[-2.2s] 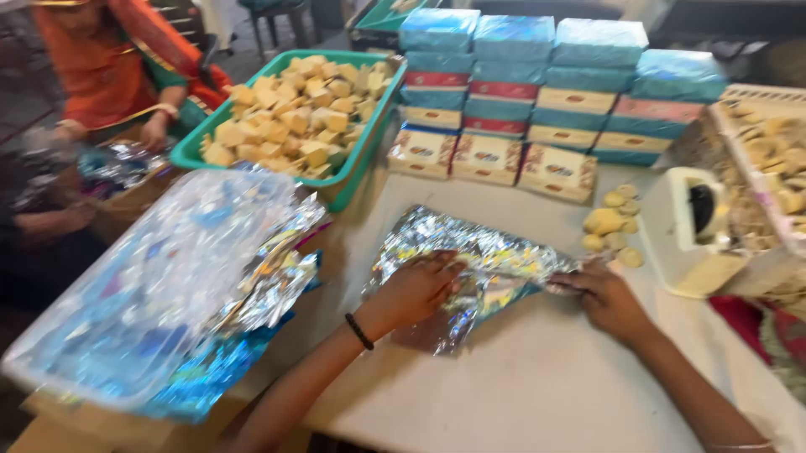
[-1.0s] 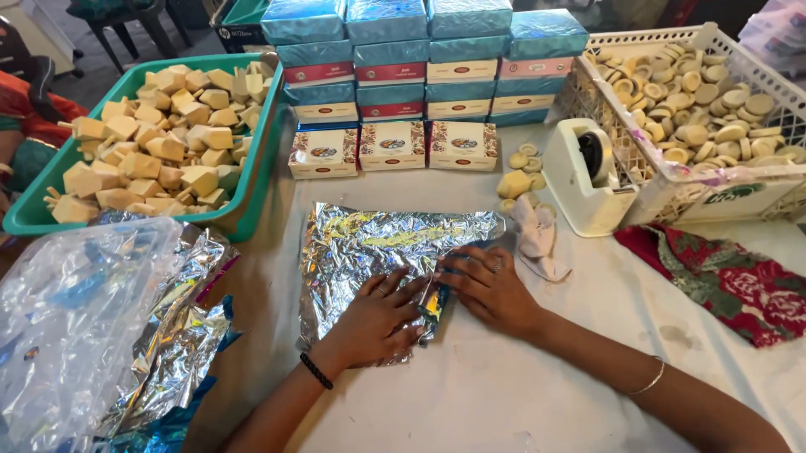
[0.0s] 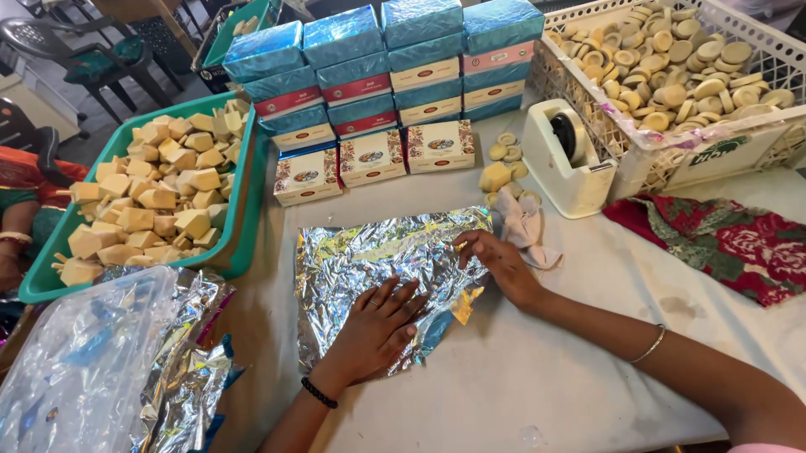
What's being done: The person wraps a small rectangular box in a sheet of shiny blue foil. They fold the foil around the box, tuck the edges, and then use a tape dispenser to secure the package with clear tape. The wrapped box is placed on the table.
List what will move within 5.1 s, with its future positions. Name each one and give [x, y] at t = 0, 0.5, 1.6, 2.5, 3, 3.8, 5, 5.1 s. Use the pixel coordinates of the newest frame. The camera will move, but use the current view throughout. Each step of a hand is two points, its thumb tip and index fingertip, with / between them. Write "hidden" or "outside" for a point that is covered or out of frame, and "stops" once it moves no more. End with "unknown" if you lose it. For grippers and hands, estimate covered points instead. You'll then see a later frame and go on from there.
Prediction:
blue and silver foil sheet: [388, 283] [384, 278] [369, 272] [370, 268] [369, 267] [366, 270] [360, 272] [359, 277]
left hand: [414, 330]/[424, 296] [411, 330]/[420, 296] [398, 320]/[402, 279] [403, 328]/[402, 278] [398, 330]/[403, 282] [409, 335]/[409, 282] [402, 338]/[409, 291] [398, 332]/[406, 321]
right hand: [476, 245]/[455, 248] [452, 320]/[437, 303] [451, 339]/[445, 317] [442, 334]/[418, 334] [446, 334]/[419, 337] [450, 336]/[420, 338] [428, 344]/[417, 340] [427, 346]/[417, 339]

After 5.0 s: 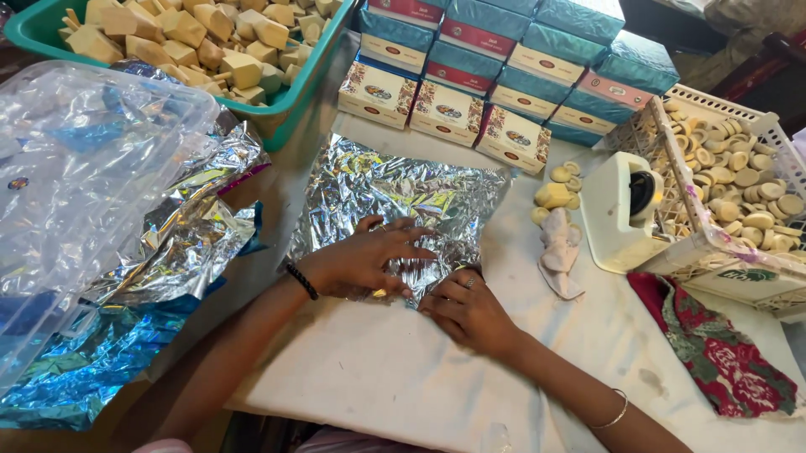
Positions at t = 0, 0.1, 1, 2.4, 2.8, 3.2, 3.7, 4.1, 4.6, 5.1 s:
left hand: [406, 299]/[431, 259] [409, 291]/[417, 284] [408, 307]/[411, 303] [402, 300]/[406, 295] [401, 293]/[410, 288] [402, 303]/[411, 295] [407, 299]/[416, 285] [404, 300]/[420, 288] [411, 285]/[427, 259] [412, 284]/[426, 260]
right hand: [431, 316]/[424, 307] [429, 317]/[424, 306] [432, 312]/[433, 300] [431, 315]/[432, 306] [431, 316]/[431, 307] [436, 311]/[435, 301] [437, 313]/[438, 296] [482, 265]/[470, 277] [419, 306]/[417, 297] [417, 314]/[419, 306]

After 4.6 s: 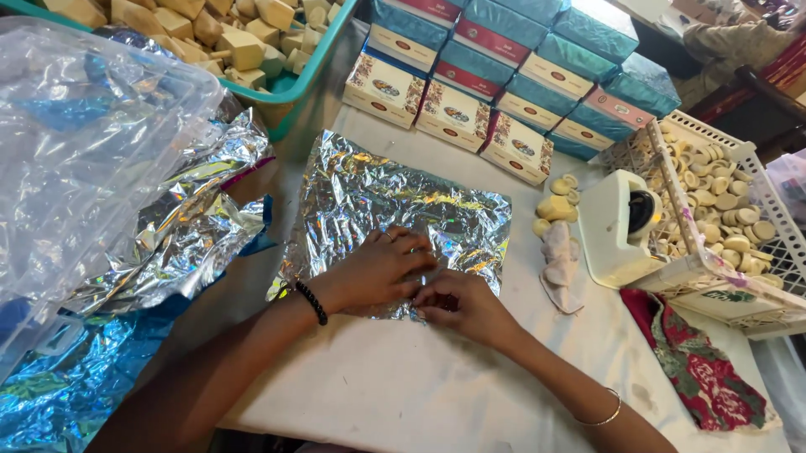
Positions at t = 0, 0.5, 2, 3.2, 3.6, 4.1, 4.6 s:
blue and silver foil sheet: [401, 229] [402, 228] [407, 226] [404, 236] [384, 223] [397, 223] [414, 213]
scrap of clear tape: hidden hidden hidden hidden hidden [429, 284] [486, 272]
left hand: [414, 291]/[431, 265] [415, 290]/[430, 266] [433, 292]/[447, 272] [438, 291]/[450, 250] [429, 285]/[430, 279] [425, 286]/[454, 260] [435, 284]/[424, 264]
right hand: [422, 313]/[420, 303] [420, 321]/[421, 313] [429, 360]/[431, 351] [436, 367]/[440, 331] [464, 338]/[503, 313] [438, 349]/[446, 312] [492, 298]/[492, 272]

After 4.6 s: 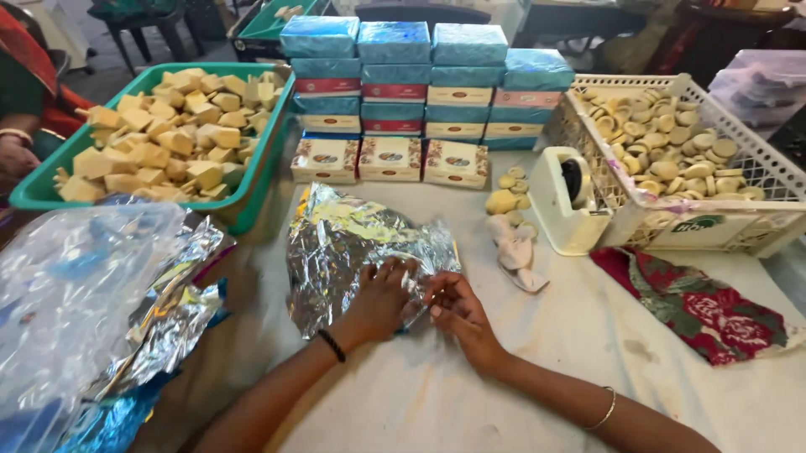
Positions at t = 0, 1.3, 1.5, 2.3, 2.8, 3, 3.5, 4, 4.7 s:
blue and silver foil sheet: [363, 258] [379, 277] [379, 279] [386, 278] [384, 279] [386, 276] [385, 276] [393, 287] [393, 287]
scrap of clear tape: [426, 289] [360, 237] [315, 179] [262, 177] [230, 176] hidden hidden hidden hidden
left hand: [411, 311]/[398, 296] [352, 238]/[355, 230] [297, 179]/[301, 172] [262, 195]/[228, 167] [259, 206]/[237, 174] [275, 225]/[267, 205] [298, 215]/[297, 208] [306, 169]/[282, 176] [309, 177]/[280, 171]
right hand: [436, 310]/[433, 287] [404, 340]/[392, 324] [401, 347]/[391, 333] [403, 351]/[396, 340] [405, 357]/[395, 343] [407, 357]/[395, 342] [409, 359]/[395, 342] [397, 365]/[385, 350] [403, 369]/[390, 353]

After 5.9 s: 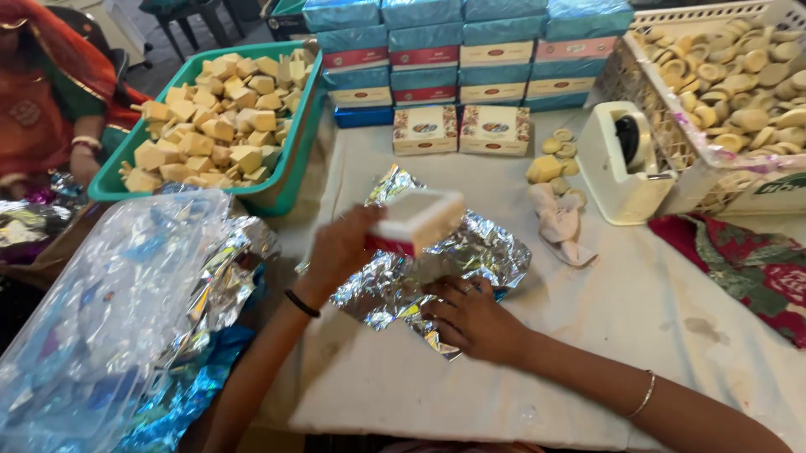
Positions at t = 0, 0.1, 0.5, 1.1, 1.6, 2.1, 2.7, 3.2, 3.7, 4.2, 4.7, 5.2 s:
blue and silver foil sheet: [422, 264] [419, 260] [419, 257] [418, 263] [421, 266] [436, 278] [452, 276] [466, 263] [458, 268] [457, 264] [459, 245] [457, 225]
small cream floral box: [417, 221] [425, 252] [420, 251] [409, 251] [422, 243] [422, 243] [422, 243] [422, 243] [422, 243] [422, 243] [422, 243] hidden
left hand: [379, 234]/[381, 211] [388, 261]/[394, 243] [395, 291]/[398, 249] [401, 292]/[410, 248] [382, 219]/[354, 216] [386, 216]/[370, 221] [471, 195]/[476, 173] [451, 379]/[466, 341] [404, 332]/[420, 326] [399, 324]/[404, 318] [404, 268]/[399, 266] [402, 219]/[399, 209]
right hand: [436, 331]/[425, 317] [437, 331]/[425, 317] [441, 332]/[430, 316] [446, 338]/[447, 322] [526, 343]/[488, 315] [524, 340]/[504, 330] [470, 373]/[458, 365] [509, 365]/[498, 351] [520, 394]/[494, 364] [520, 347]/[511, 340] [531, 263]/[527, 254] [503, 213]/[502, 209]

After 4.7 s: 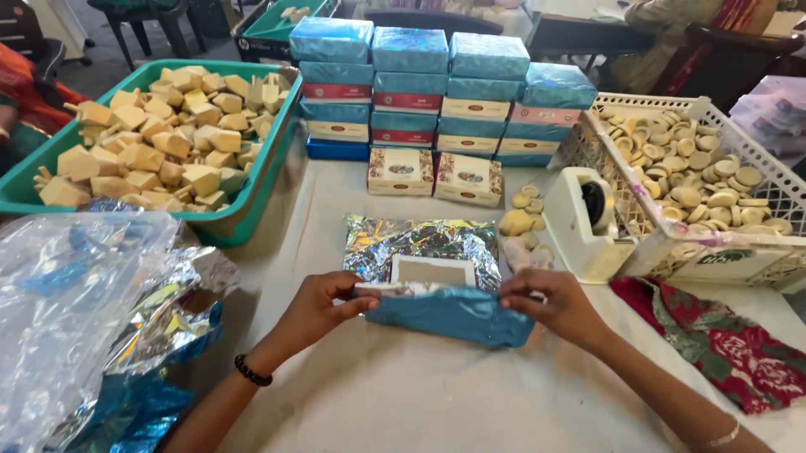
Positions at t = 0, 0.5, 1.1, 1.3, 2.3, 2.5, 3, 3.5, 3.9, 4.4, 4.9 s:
blue and silver foil sheet: [435, 283] [430, 259] [430, 257] [432, 260] [431, 252] [429, 252] [430, 252] [437, 259] [436, 257] [431, 254] [431, 261]
pale pink cloth: [526, 258] [526, 258] [526, 258] [526, 258] [541, 224] [544, 240] stops
left hand: [374, 306]/[368, 301] [373, 249]/[370, 238] [385, 239]/[383, 236] [382, 236]/[382, 239] [451, 269]/[454, 237] [449, 269]/[452, 236] [448, 266]/[453, 235] [427, 256]/[422, 237] [426, 242]/[423, 239] [416, 237]/[414, 215] [417, 239]/[411, 220]
right hand: [506, 307]/[502, 297] [476, 251]/[475, 246] [476, 245]/[472, 242] [473, 247]/[470, 244] [516, 260]/[510, 269] [509, 315]/[507, 301] [534, 288]/[532, 291] [496, 240]/[496, 221] [449, 219]/[439, 198] [439, 213]/[438, 201] [435, 225]/[433, 211]

